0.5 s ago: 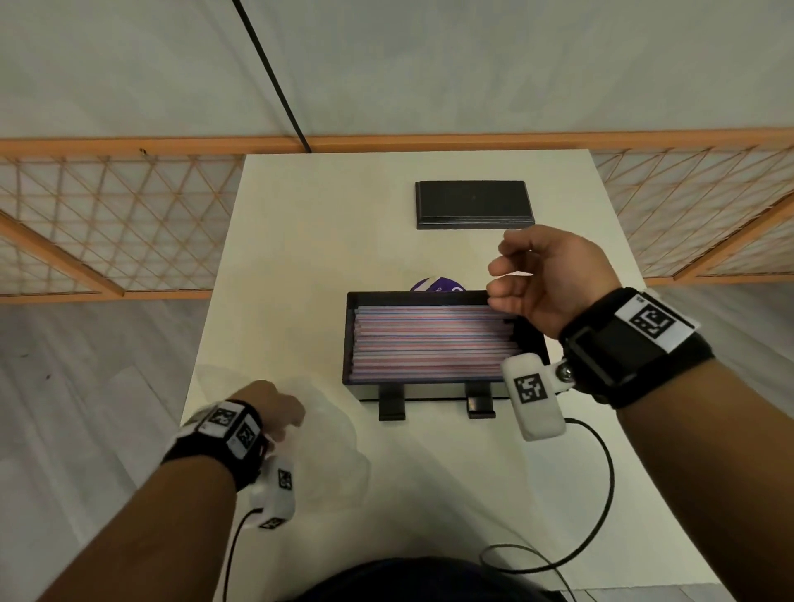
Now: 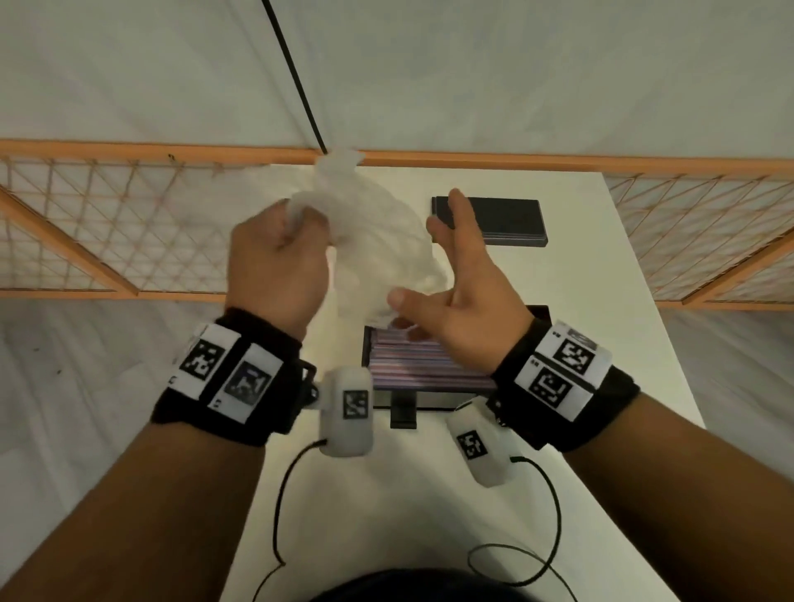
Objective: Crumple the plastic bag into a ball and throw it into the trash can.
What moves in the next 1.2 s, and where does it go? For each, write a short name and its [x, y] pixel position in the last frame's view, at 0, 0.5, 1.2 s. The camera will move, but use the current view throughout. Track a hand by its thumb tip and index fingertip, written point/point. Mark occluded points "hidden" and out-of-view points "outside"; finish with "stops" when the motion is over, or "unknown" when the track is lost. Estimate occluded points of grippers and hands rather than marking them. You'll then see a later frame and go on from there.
translucent plastic bag: [367, 236] [473, 245] [328, 312]
left hand: [314, 209]/[338, 236] [452, 296]/[421, 238] [369, 340]/[336, 282]
right hand: [389, 295]/[448, 195] [475, 209]/[477, 247] [316, 347]/[324, 277]

